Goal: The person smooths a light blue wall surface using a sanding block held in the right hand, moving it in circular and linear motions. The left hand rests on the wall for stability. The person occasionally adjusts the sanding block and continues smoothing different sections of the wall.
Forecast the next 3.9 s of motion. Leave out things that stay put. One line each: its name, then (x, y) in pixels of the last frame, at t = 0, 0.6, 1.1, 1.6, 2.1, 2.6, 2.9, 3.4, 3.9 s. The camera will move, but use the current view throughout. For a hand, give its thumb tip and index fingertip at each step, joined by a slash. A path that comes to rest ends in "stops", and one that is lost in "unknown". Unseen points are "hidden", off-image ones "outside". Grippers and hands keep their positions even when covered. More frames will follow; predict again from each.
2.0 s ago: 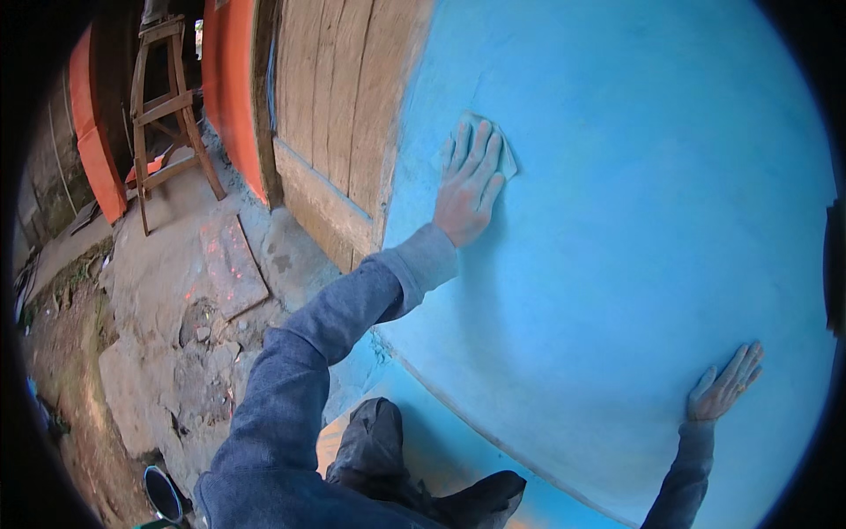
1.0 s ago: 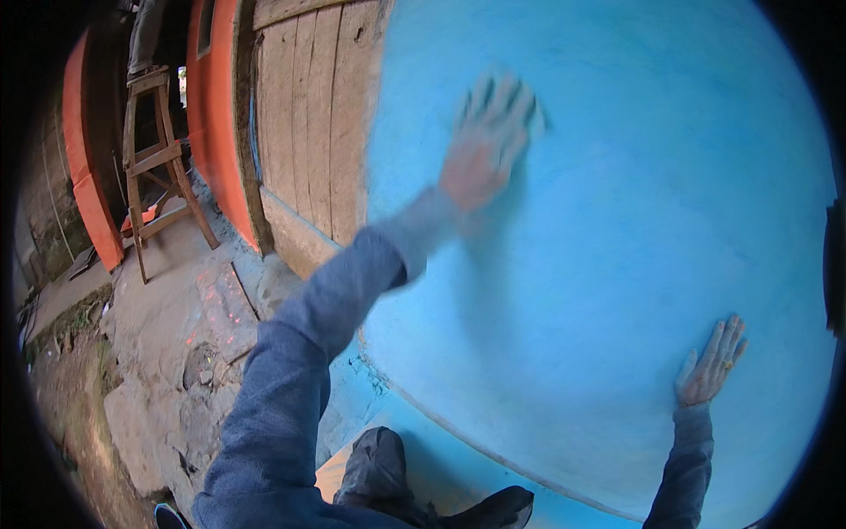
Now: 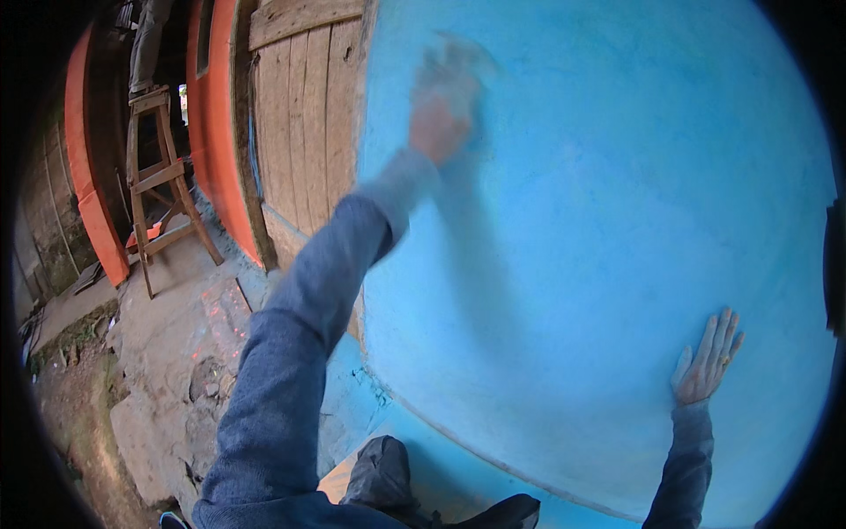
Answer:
light blue folded sandpaper sheet: (457, 63) (446, 33) (551, 103) (595, 174) (605, 204) (635, 209) (638, 152) (617, 206) (586, 271)
left hand: (473, 97)/(473, 62) (473, 58)/(468, 24) (573, 133)/(577, 94) (598, 211)/(617, 174) (608, 245)/(634, 216) (631, 250)/(659, 223) (642, 193)/(655, 155) (622, 263)/(643, 215) (573, 322)/(605, 266)
right hand: (694, 344)/(717, 314) (693, 340)/(713, 310) (691, 347)/(712, 319) (685, 344)/(706, 315) (683, 344)/(705, 313) (679, 346)/(704, 315) (675, 344)/(700, 314) (677, 345)/(701, 314) (673, 339)/(704, 311)

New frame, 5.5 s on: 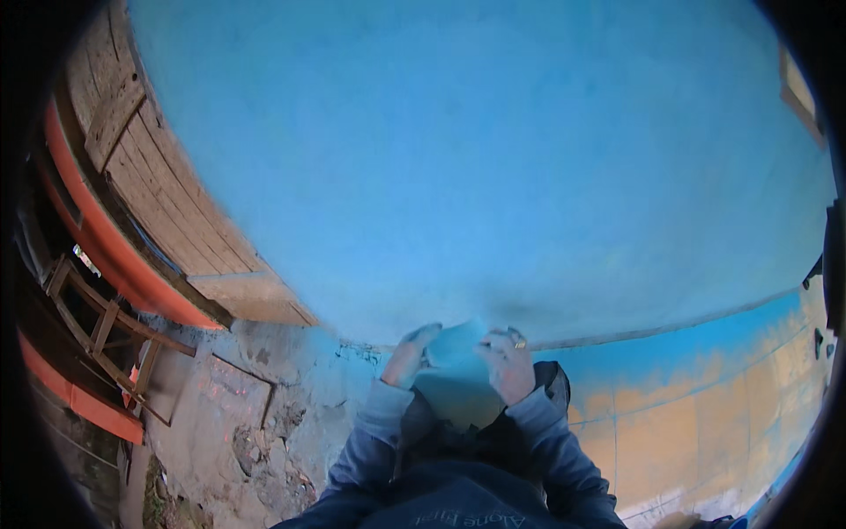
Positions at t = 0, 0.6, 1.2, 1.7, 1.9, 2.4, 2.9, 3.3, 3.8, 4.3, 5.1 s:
light blue folded sandpaper sheet: (455, 346) (459, 354) (427, 316) (441, 350) (469, 393) (495, 389) (503, 410) (535, 400) (513, 333) (515, 255) (524, 26)
left hand: (431, 325)/(440, 328) (441, 337)/(433, 346) (403, 306)/(401, 307) (430, 324)/(428, 324) (472, 369)/(469, 365) (477, 391)/(478, 390) (488, 411)/(483, 403) (513, 395)/(504, 397) (485, 324)/(476, 333) (484, 242)/(478, 256) outside
right hand: (490, 357)/(479, 349) (487, 316)/(487, 269) (511, 329)/(511, 290) (493, 375)/(500, 349) (486, 382)/(486, 356) (516, 390)/(519, 387) (518, 406)/(523, 404) (553, 393)/(563, 375) (510, 357)/(514, 320) (495, 302)/(497, 249) (497, 63)/(485, 15)

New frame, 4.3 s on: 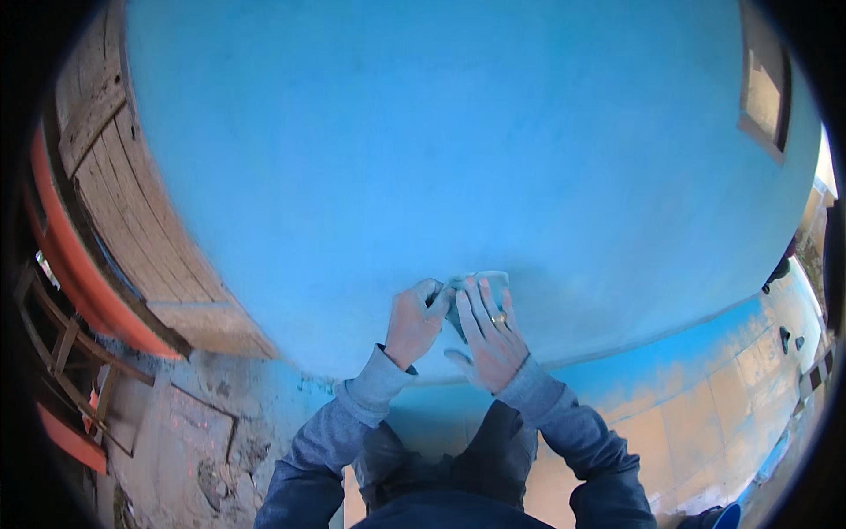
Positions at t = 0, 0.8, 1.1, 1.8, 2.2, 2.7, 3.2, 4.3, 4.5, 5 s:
light blue folded sandpaper sheet: (477, 302) (498, 83) (536, 2) (527, 1) outside (412, 38) (445, 62) (367, 13) outside (460, 69)
left hand: (448, 290)/(441, 303) (275, 5)/outside unknown
right hand: (459, 346)/(461, 296) (469, 118)/(463, 71) (494, 46)/outside (481, 30)/outside (462, 35)/outside (403, 105)/(377, 71) (433, 100)/(408, 63) (365, 62)/(340, 29) (437, 7)/outside (464, 106)/(446, 67)

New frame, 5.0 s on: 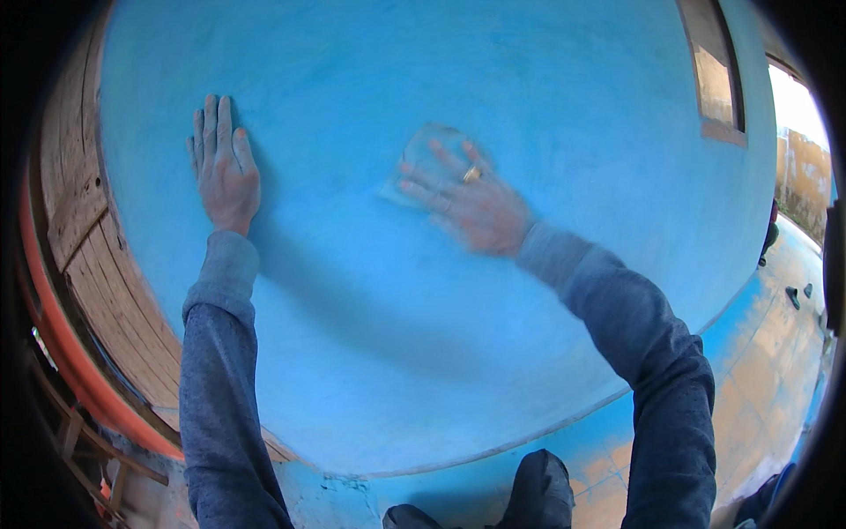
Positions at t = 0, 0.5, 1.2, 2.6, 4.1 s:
light blue folded sandpaper sheet: (432, 164) (541, 85) (527, 142) (545, 102) (627, 166)
right hand: (443, 202)/(419, 165) (499, 134)/(496, 78) (511, 179)/(498, 135) (516, 148)/(511, 108) (590, 200)/(605, 165)

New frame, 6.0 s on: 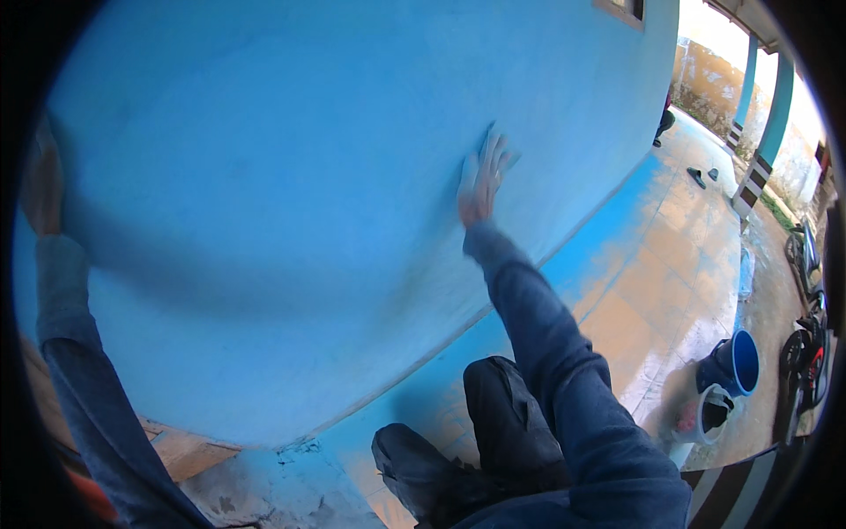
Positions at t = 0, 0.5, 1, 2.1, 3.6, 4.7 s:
light blue folded sandpaper sheet: (494, 151) (493, 93) (497, 88) (520, 123) (526, 150) (560, 70)
right hand: (468, 157)/(495, 133) (464, 104)/(483, 70) (476, 119)/(483, 83) (505, 140)/(515, 112) (504, 160)/(516, 133) (544, 80)/(554, 59)

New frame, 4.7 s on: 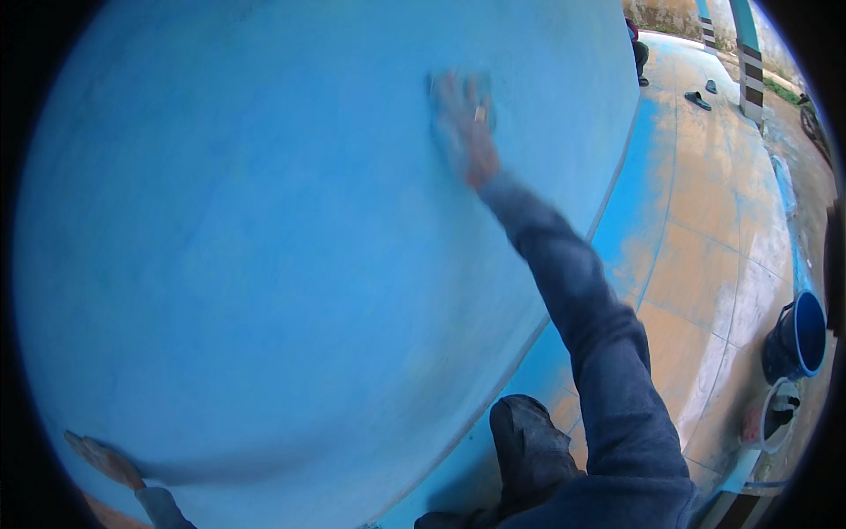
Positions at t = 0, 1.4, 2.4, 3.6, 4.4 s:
light blue folded sandpaper sheet: (460, 101) outside (299, 23) outside outside
right hand: (444, 129)/(444, 90) (347, 31)/outside (284, 45)/(270, 4) outside (329, 8)/outside

